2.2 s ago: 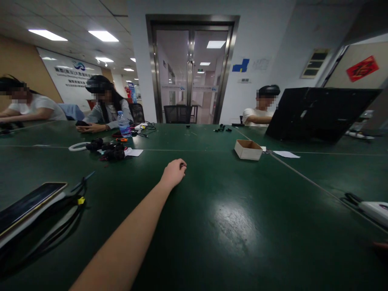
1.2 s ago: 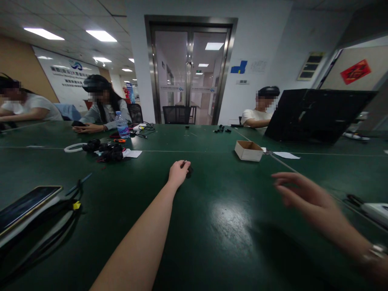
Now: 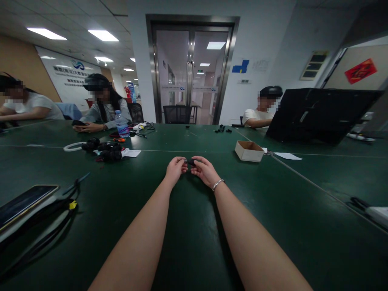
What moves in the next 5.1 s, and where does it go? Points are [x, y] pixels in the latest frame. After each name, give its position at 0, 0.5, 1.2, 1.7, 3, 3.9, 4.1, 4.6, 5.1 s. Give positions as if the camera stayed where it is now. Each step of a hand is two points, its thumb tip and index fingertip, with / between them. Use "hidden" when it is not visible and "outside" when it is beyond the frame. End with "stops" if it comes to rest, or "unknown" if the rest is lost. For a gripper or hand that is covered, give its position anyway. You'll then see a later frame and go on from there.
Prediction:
left hand: [184, 160]/[186, 160] [186, 159]/[186, 161] [185, 157]/[183, 169] [185, 158]/[183, 169] [188, 160]/[187, 161] [186, 159]/[183, 169] [186, 159]/[184, 169] [187, 159]/[186, 159] [186, 161]/[187, 159]

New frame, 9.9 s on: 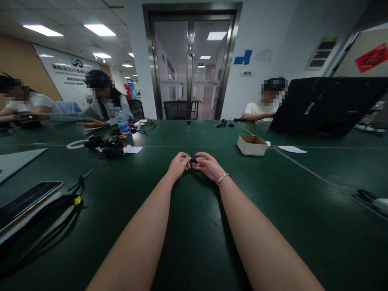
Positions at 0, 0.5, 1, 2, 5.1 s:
small black connector with metal tip: [193, 160] [193, 159] [193, 159] [193, 159] [275, 187]
right hand: [196, 159]/[197, 155] [196, 159]/[197, 155] [197, 159]/[197, 154] [196, 159]/[197, 155] [265, 190]/[263, 185]

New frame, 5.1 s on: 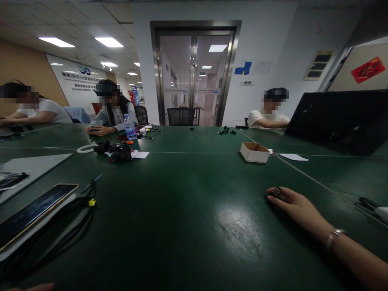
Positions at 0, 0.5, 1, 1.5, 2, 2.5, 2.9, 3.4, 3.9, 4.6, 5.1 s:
small black connector with metal tip: [278, 194] [203, 168] [206, 167] [205, 164] [202, 167] [199, 167] stops
right hand: [269, 196]/[267, 192] [199, 171]/[201, 169] [201, 171]/[203, 169] [203, 170]/[201, 168] [200, 171]/[199, 165] [201, 167]/[201, 162] stops

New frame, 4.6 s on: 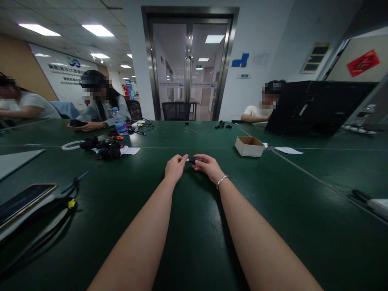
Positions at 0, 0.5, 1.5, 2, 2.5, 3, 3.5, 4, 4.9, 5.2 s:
left hand: [187, 155]/[185, 164] [187, 157]/[188, 159] [188, 155]/[187, 161] [185, 157]/[187, 156] [186, 156]/[188, 157] stops

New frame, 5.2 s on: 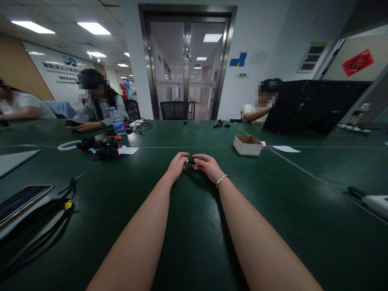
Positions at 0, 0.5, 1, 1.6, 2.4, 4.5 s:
small black connector with metal tip: [190, 161] [190, 160] [191, 160] [190, 161] [190, 162] [164, 176]
left hand: [186, 157]/[189, 156] [186, 158]/[190, 156] [186, 158]/[190, 157] [186, 156]/[190, 156] [194, 161]/[190, 162] [174, 179]/[173, 178]
right hand: [194, 161]/[193, 157] [194, 161]/[193, 157] [194, 161]/[193, 156] [195, 161]/[193, 157] [191, 168]/[190, 164] unknown

